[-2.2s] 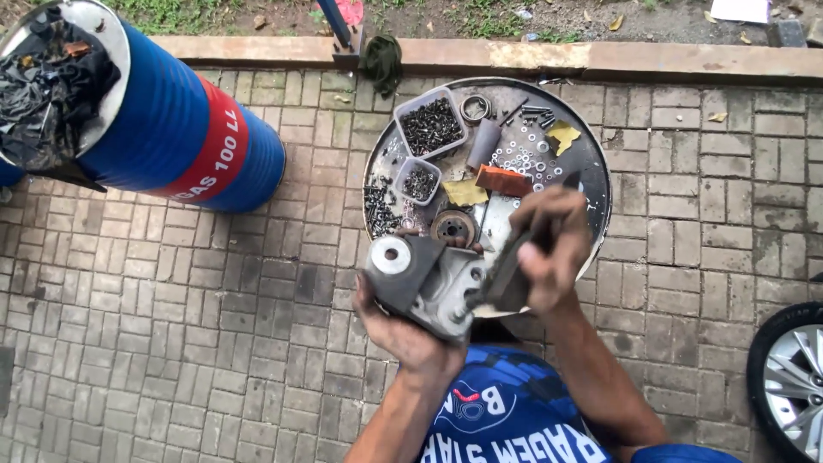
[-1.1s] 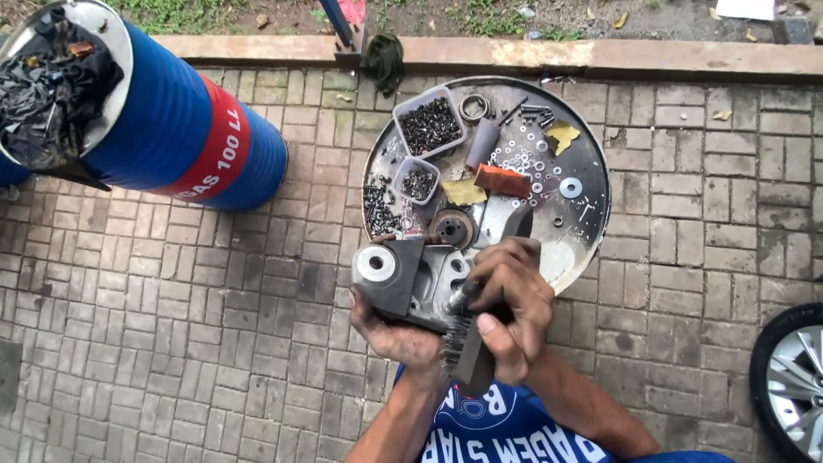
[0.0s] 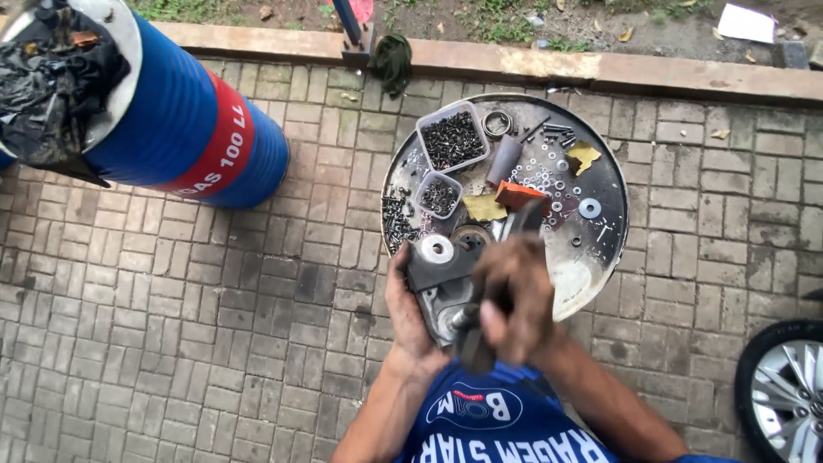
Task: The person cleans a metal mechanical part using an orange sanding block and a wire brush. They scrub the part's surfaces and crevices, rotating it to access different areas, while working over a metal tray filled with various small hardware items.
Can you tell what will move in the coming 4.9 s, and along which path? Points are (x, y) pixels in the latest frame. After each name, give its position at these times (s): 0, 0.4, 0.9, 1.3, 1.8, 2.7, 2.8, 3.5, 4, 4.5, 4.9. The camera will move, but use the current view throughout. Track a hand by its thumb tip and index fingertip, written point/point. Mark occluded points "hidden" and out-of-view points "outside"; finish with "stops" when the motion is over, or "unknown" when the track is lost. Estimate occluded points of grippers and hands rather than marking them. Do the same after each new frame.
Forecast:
metal engine mount bracket: (444, 286) (392, 288) (365, 275) (357, 265) (402, 235) (430, 224) (430, 228) (437, 231) (439, 236) (442, 232) (435, 228)
black wire brush: (495, 302) (500, 219) (497, 225) stops
thin metal file: (507, 235) (507, 235) (507, 235) (526, 238) (553, 227) hidden (70, 127) (136, 180) (104, 182) hidden (97, 156)
left hand: (399, 245)/(450, 242) (342, 250)/(397, 246) (318, 266)/(355, 230) (310, 259)/(343, 216) (360, 238)/(397, 190) (389, 212)/(434, 174) (390, 211)/(435, 174) (395, 213)/(444, 183) (400, 217)/(445, 183) (401, 215)/(448, 186) (397, 219)/(436, 172)
right hand: (484, 314)/(489, 303) (549, 206)/(540, 228) (536, 242)/(547, 242) (537, 251)/(545, 249) (674, 258)/(665, 259) (499, 278)/(498, 277) (500, 285)/(496, 285) (484, 305)/(484, 306) (491, 296)/(492, 302) (479, 301)/(500, 277) (497, 299)/(512, 285)

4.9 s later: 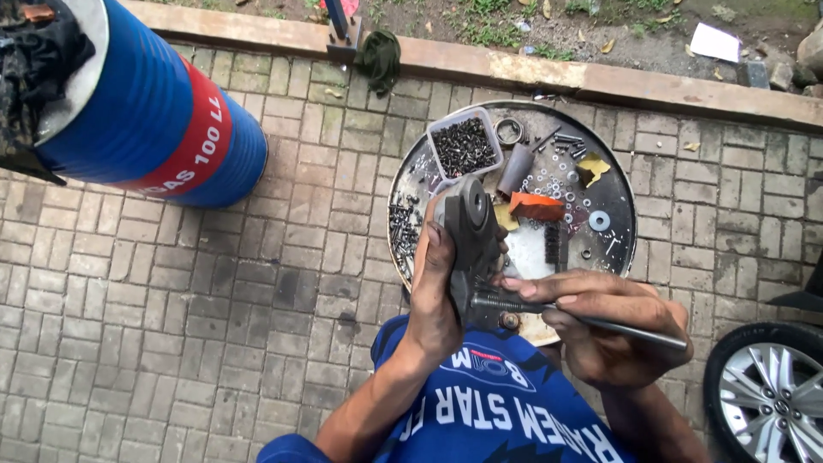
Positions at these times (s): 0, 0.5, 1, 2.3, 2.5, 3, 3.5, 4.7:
thin metal file: (598, 323) (587, 331) (582, 325) (590, 333) (581, 332) (572, 331) (579, 351) (603, 374)
left hand: (439, 239)/(464, 186) (437, 240)/(456, 182) (432, 239)/(455, 185) (443, 236)/(464, 183) (443, 236)/(457, 185) (438, 232)/(464, 190) (439, 226)/(491, 221) (443, 222)/(502, 217)
right hand: (545, 323)/(567, 310) (537, 338)/(555, 318) (529, 326)/(550, 311) (551, 332)/(563, 320) (532, 331)/(550, 320) (524, 327)/(542, 323) (516, 349)/(528, 347) (540, 367)/(552, 367)

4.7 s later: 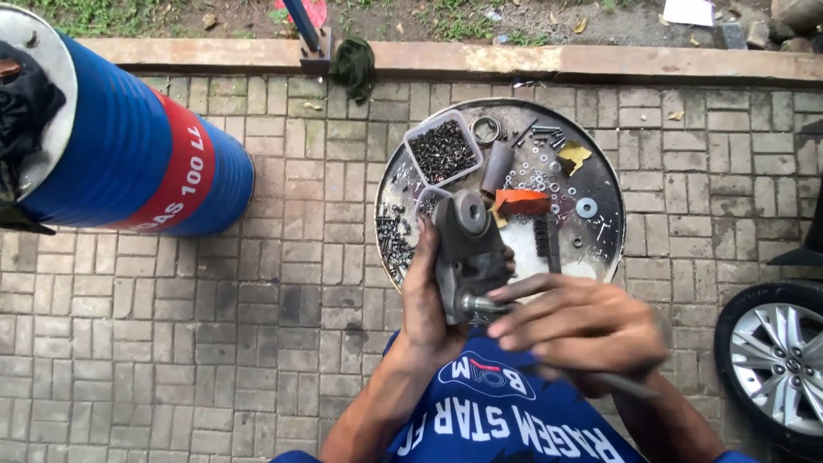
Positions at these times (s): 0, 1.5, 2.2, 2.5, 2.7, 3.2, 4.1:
metal engine mount bracket: (468, 257) (432, 271) (400, 266) (401, 272) (419, 275) (467, 291) (504, 303)
thin metal file: (592, 374) (587, 388) (522, 369) (546, 353) (553, 365) (592, 387) (625, 402)
left hand: (422, 232)/(483, 219) (384, 278)/(430, 193) (358, 285)/(378, 203) (365, 293)/(382, 203) (381, 301)/(403, 204) (446, 307)/(491, 225) (485, 318)/(530, 247)
right hand: (530, 371)/(542, 370) (530, 359)/(543, 357) (481, 353)/(489, 342) (501, 341)/(514, 332) (506, 346)/(520, 339) (517, 359)/(528, 355) (532, 372)/(542, 374)

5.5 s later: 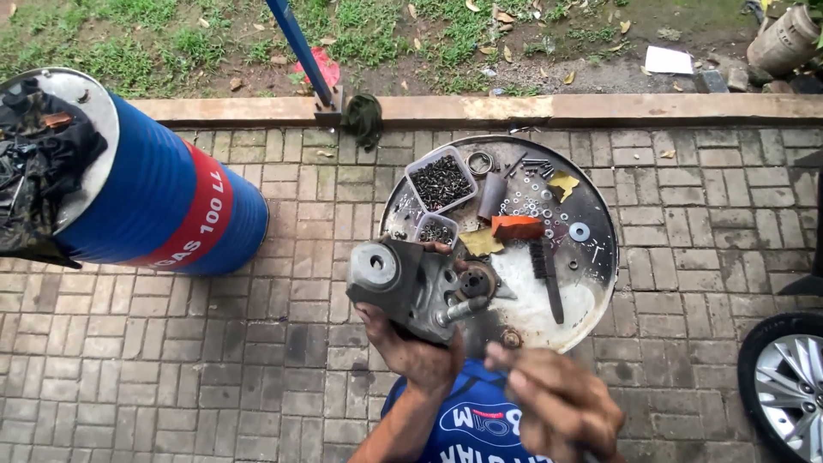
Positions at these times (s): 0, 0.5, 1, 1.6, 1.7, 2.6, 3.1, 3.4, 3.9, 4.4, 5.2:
metal engine mount bracket: (409, 288) (406, 272) (443, 256) (464, 251) (471, 250) (480, 251) (489, 240) (484, 240) (486, 255) (469, 267) (457, 266)
thin metal file: (566, 414) (591, 393) (572, 265) (508, 256) (508, 256) hidden hidden hidden hidden hidden (506, 280)
orange folded sandpaper: (517, 228) (517, 228) (517, 228) (517, 228) (500, 211) (569, 209) (594, 211) (525, 218) (525, 187) stops
left hand: (366, 309)/(386, 248) (360, 285)/(387, 226) (382, 261)/(413, 218) (405, 270)/(425, 221) (411, 275)/(427, 228) (424, 265)/(442, 221) (416, 243)/(492, 194) (418, 237)/(483, 195) (409, 275)/(462, 209) (433, 272)/(465, 271) (440, 270)/(452, 249)
right hand: (500, 392)/(505, 382) (523, 349)/(523, 351) (556, 264)/(561, 265) (508, 248)/(510, 210) (513, 243)/(507, 215) (550, 239)/(540, 223) (577, 231)/(565, 204) (539, 259)/(550, 218) (516, 223)/(499, 223) (489, 209)/(478, 210) (509, 284)/(511, 276)

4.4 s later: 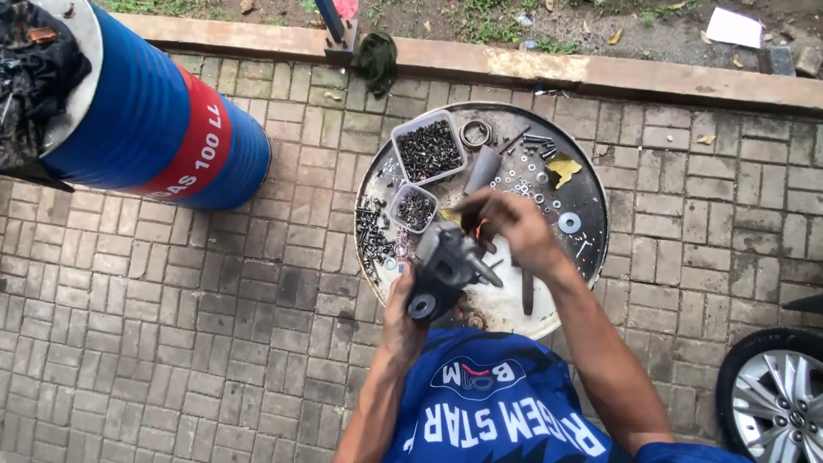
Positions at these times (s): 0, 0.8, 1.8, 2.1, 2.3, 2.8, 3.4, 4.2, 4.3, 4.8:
metal engine mount bracket: (445, 270) (422, 275) stops
thin metal file: hidden (494, 278) (510, 281) (527, 287) (535, 283) (526, 287) (523, 296) (518, 287) (516, 292) (515, 296)
left hand: (405, 271)/(440, 273) (398, 281)/(423, 253) (403, 289)/(438, 272) (397, 289)/(434, 268) (401, 292)/(430, 259) (399, 292)/(435, 264) (408, 289)/(433, 253) (402, 289)/(429, 256) (400, 288)/(428, 251) (404, 288)/(422, 244)
right hand: (473, 213)/(464, 210) (497, 282)/(501, 274) (501, 296)/(503, 278) (506, 289)/(505, 278) (507, 282)/(509, 272) (502, 283)/(504, 275) (496, 289)/(499, 280) (496, 280)/(497, 270) (493, 284)/(493, 274) (489, 288)/(489, 276)

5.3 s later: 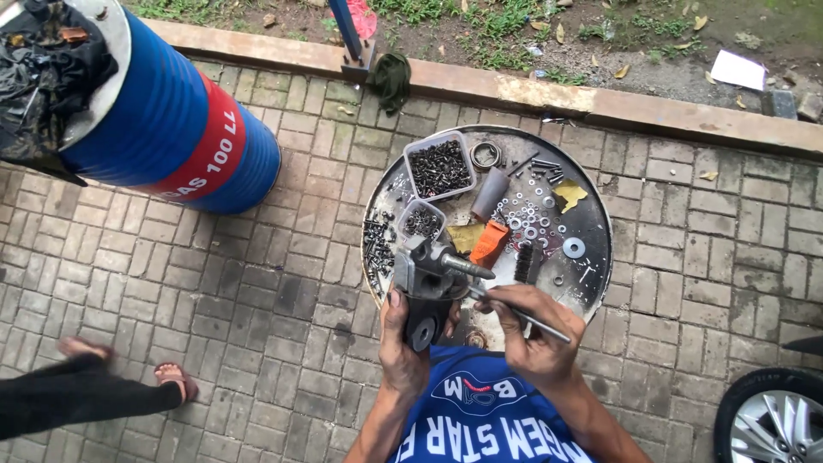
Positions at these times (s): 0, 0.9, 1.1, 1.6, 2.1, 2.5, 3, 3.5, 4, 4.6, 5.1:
metal engine mount bracket: (427, 288) (430, 292) (424, 287) (429, 287) (427, 288) (425, 287) (425, 288) (426, 287) (435, 299) (444, 343) (444, 318)
thin metal file: (518, 313) (540, 289) (560, 276) (533, 289) (528, 309) (524, 309) (527, 306) (533, 301) (547, 279) (615, 320) (581, 327)
left hand: (402, 297)/(432, 265) (400, 300)/(435, 269) (392, 299)/(435, 269) (394, 298)/(432, 268) (393, 298)/(434, 277) (395, 299)/(434, 272) (399, 302)/(434, 273) (400, 305)/(433, 271) (401, 308)/(445, 283) (393, 366)/(478, 327) (413, 336)/(442, 271)
right hand: (491, 305)/(493, 295) (526, 287)/(522, 288) (560, 273)/(548, 271) (501, 285)/(504, 274) (491, 299)/(492, 290) (491, 298)/(491, 286) (493, 294)/(494, 286) (495, 293)/(495, 284) (520, 271)/(519, 265) (591, 318)/(588, 307) (529, 317)/(532, 308)

